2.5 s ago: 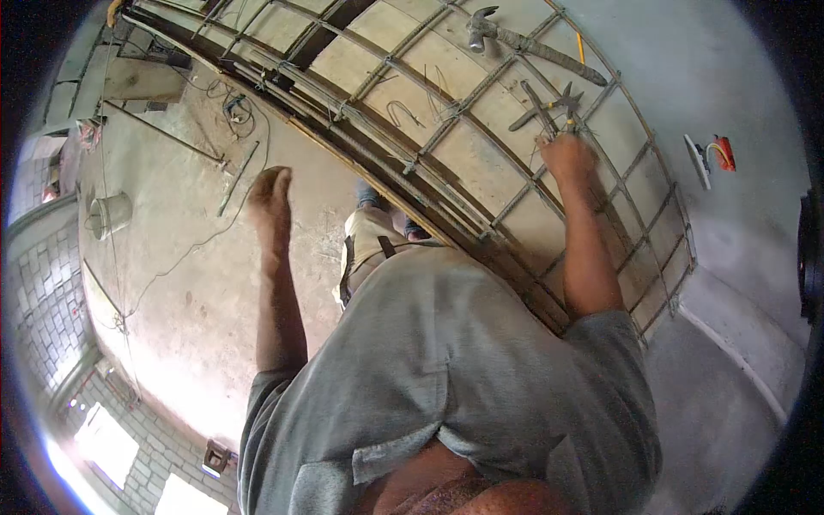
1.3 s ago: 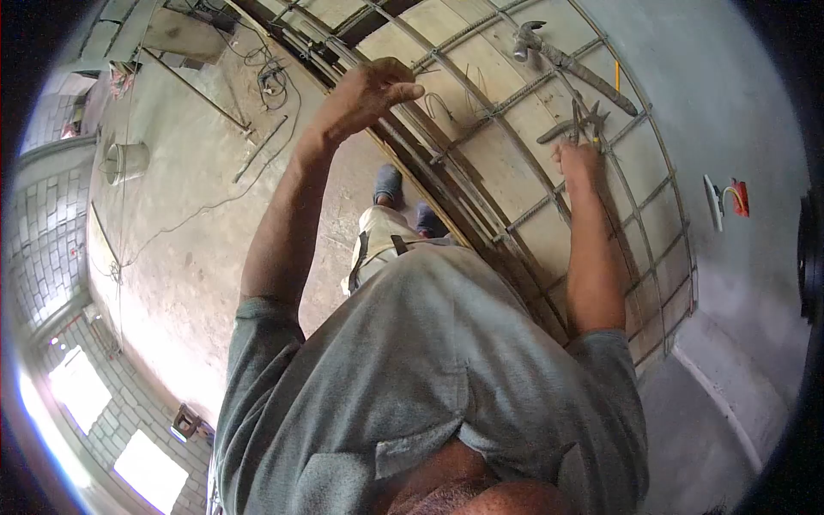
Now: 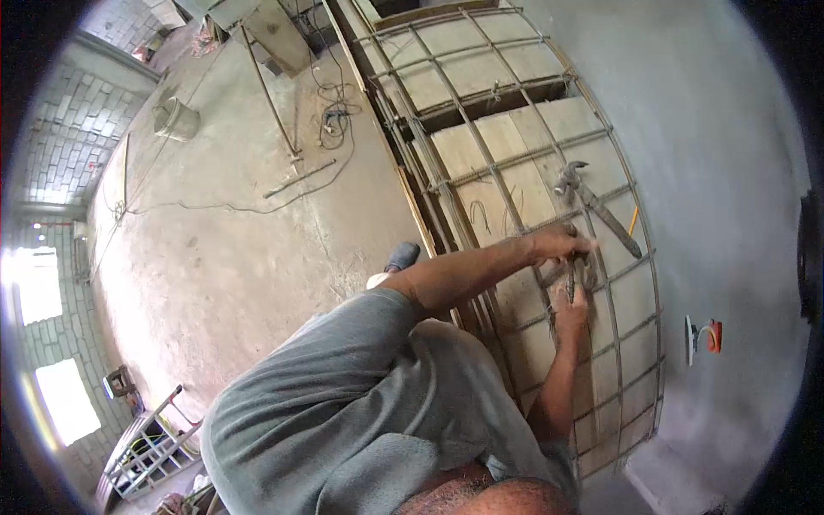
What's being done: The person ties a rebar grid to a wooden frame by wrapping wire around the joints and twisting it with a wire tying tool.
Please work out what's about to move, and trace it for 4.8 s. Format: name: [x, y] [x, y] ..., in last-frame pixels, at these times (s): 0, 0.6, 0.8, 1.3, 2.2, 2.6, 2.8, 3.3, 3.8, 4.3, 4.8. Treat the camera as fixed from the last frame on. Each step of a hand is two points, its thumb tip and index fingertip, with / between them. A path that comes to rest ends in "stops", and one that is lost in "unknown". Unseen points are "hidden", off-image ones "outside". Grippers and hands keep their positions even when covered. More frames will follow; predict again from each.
hooked metal wire tying tool: [570, 270] [651, 292] [690, 314] [563, 241] [506, 248] [490, 252] [496, 249] [505, 260] [510, 252] [527, 252] [514, 238]
dark metal pliers: [586, 267] [597, 295] [600, 305] [590, 289] stops
short piece of thin tie wire: hidden hidden hidden hidden [477, 257] [466, 258] [468, 258] [489, 271] [494, 270] hidden hidden
left hand: [590, 239]/[580, 244] [610, 261]/[596, 237] [600, 314]/[604, 284] [541, 188]/[551, 218] [484, 225]/[481, 234] [462, 211]/[461, 214] [468, 218]/[465, 221] [488, 233]/[488, 235] [494, 231]/[495, 231] [468, 230]/[470, 234] [450, 247]/[447, 233]
right hand: [562, 282]/[566, 282] [628, 296]/[637, 300] [673, 313]/[668, 311] [549, 257]/[542, 257] [493, 273]/[492, 281] [474, 280]/[488, 281] [476, 274]/[493, 282] [500, 286]/[499, 291] [502, 278]/[511, 284] [505, 283]/[510, 278] [481, 268]/[497, 266]

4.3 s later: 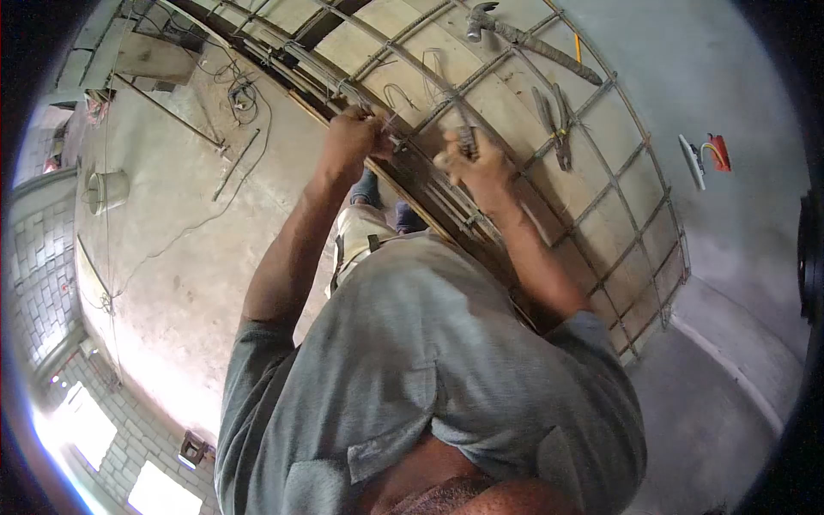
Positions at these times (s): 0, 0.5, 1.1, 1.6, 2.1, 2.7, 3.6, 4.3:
hooked metal wire tying tool: [456, 103] [433, 95] [414, 93] [398, 118] [388, 127] [373, 169] [379, 216] [386, 213]
short piece of thin tie wire: hidden hidden [423, 144] [413, 173] [405, 173] hidden hidden hidden
left hand: [379, 111]/[385, 114] [370, 139]/[363, 128] [279, 141]/[283, 141] [279, 172]/[288, 175] [288, 151]/[297, 152] [358, 113]/[361, 107] [379, 138]/[377, 129] [375, 138]/[371, 132]
right hand: [445, 147]/[452, 141] [408, 142]/[431, 135] [424, 117]/[428, 125] [414, 130]/[419, 140] [403, 141]/[404, 147] [397, 168]/[396, 159] [407, 179]/[396, 179] [412, 184]/[401, 183]

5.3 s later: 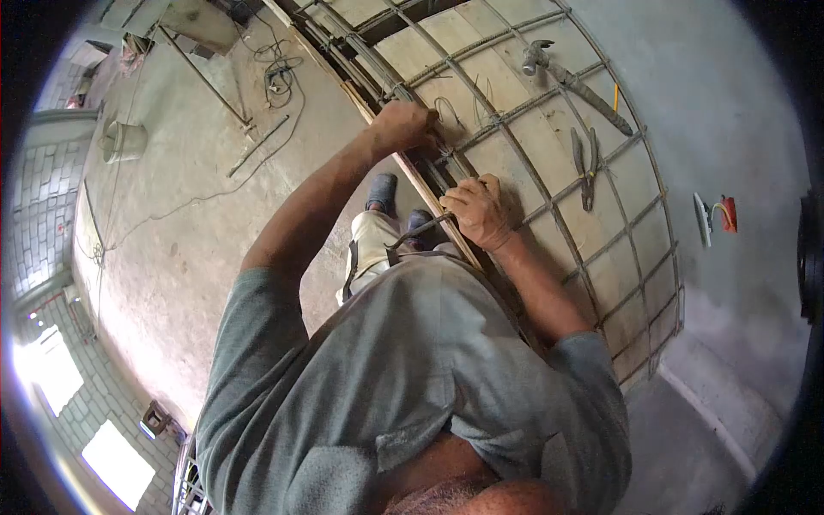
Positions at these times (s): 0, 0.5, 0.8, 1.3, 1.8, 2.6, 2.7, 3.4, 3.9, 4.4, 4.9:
hooked metal wire tying tool: [424, 228] [443, 156] [442, 140] [418, 149] [430, 196] [410, 182] [414, 184] [410, 187] [409, 199] [415, 209] [408, 146]
short piece of thin tie wire: [443, 148] [444, 185] [454, 193] hidden hidden hidden hidden hidden hidden hidden hidden
left hand: [433, 136]/[428, 120] [414, 149]/[425, 138] [422, 152]/[432, 141] [424, 152]/[426, 146] [423, 157]/[417, 153] [422, 140]/[421, 135] [425, 142]/[424, 134] [431, 134]/[426, 123] [425, 147]/[416, 139] [426, 143]/[423, 141] [433, 145]/[436, 138]
right hand: [454, 204]/[446, 198] [465, 178]/[463, 171] [468, 173]/[466, 174] [450, 163]/[447, 158] [452, 182]/[449, 175] [445, 179]/[447, 174] [447, 182]/[451, 177] [444, 183]/[450, 178] [439, 195]/[445, 188] [450, 194]/[446, 188] [438, 140]/[441, 130]

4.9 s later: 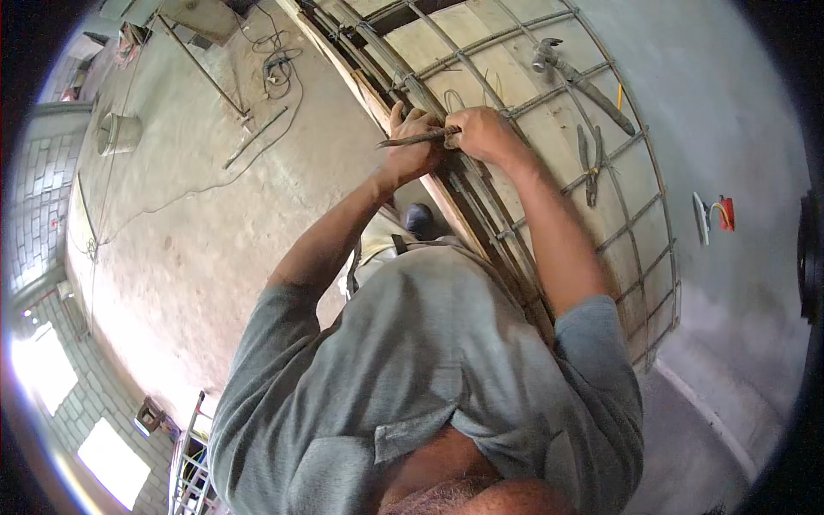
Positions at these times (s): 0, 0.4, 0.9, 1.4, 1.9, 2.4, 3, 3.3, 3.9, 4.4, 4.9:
hooked metal wire tying tool: [421, 136] [443, 126] [535, 102] [494, 142] [489, 139] [494, 126] [486, 109] [484, 114] [483, 119] [489, 119] [491, 119]
left hand: [445, 136]/[447, 130] [443, 150]/[453, 136] [444, 157]/[449, 142] [442, 157]/[442, 142] [436, 153]/[437, 140] [439, 153]/[453, 129] [441, 156]/[451, 131] [441, 152]/[442, 134] [439, 152]/[443, 128] [443, 152]/[443, 136] [439, 145]/[444, 141]
right hand: [451, 132]/[454, 122] [460, 140]/[465, 125] [538, 122]/[544, 100] [520, 149]/[505, 140] [508, 141]/[496, 138] [508, 124]/[495, 119] [519, 65]/[507, 70] [520, 70]/[519, 71] [522, 75]/[519, 76] [528, 75]/[523, 82] [535, 78]/[524, 83]

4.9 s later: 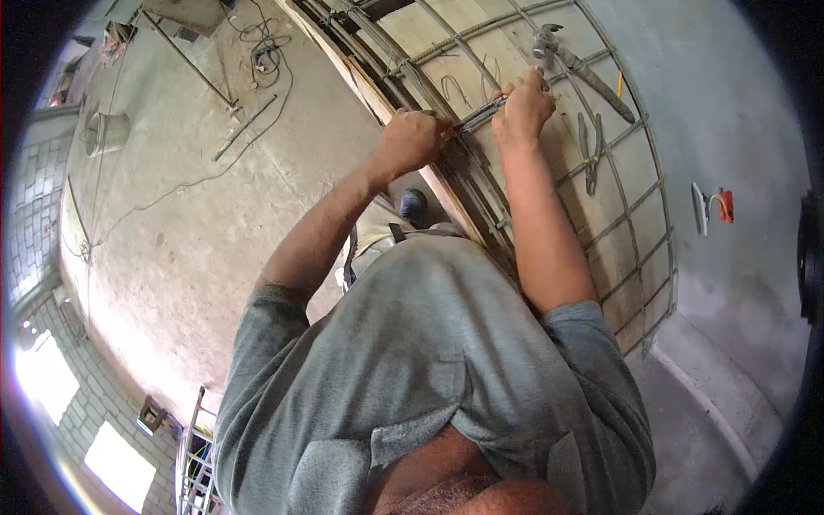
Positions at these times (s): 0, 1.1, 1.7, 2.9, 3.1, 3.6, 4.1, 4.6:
hooked metal wire tying tool: [492, 107] [491, 102] [472, 94] [473, 58] [449, 86] [514, 131] [461, 153] [503, 166]
left hand: [438, 133]/[442, 129] [454, 138]/[446, 125] [460, 133]/[455, 112] [450, 134]/[457, 124] [450, 137]/[457, 126] [467, 149]/[474, 134] [456, 153]/[471, 107] [483, 165]/[489, 152]
right hand: [538, 66]/[526, 70] [532, 61]/[520, 69] [473, 31]/[485, 47] [447, 27]/[467, 34] [418, 56]/[425, 68] [547, 93]/[538, 92] [441, 172]/[444, 165] [560, 149]/[518, 166]

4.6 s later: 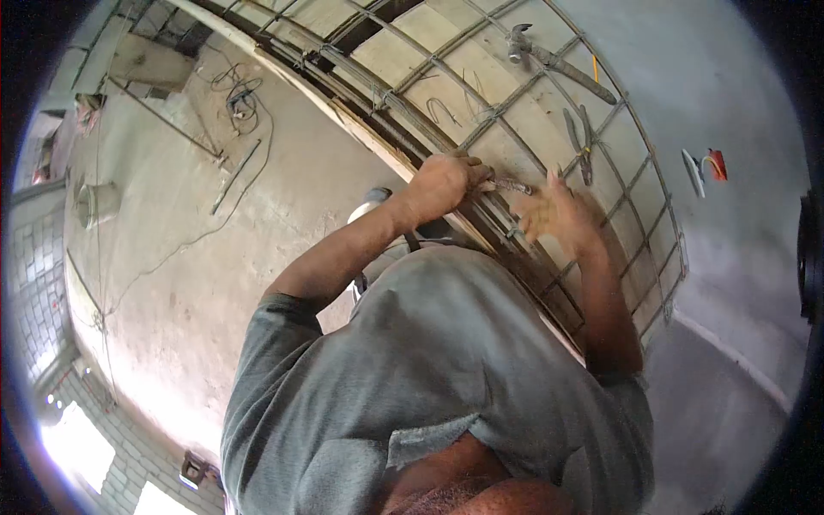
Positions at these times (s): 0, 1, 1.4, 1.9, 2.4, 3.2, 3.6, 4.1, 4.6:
hooked metal wire tying tool: [506, 184] [515, 185] [517, 161] [415, 121] [368, 197] [605, 233] [628, 263] [636, 299] [633, 302]
left hand: [487, 187]/[490, 172] [479, 177]/[499, 167] [498, 157]/[497, 147] [329, 149]/[329, 146] [335, 138]/[340, 140] [466, 200]/[472, 159] [487, 212]/[481, 184] [513, 240]/[523, 228] [529, 284]/[547, 259]
right hand: [558, 161]/[520, 181] [527, 202]/[538, 193] [555, 150]/[543, 147] [374, 80]/[383, 89] [366, 205]/[365, 198] [596, 225]/[600, 228] [623, 256]/[622, 255] [631, 296]/[633, 290] [569, 340]/[579, 312]

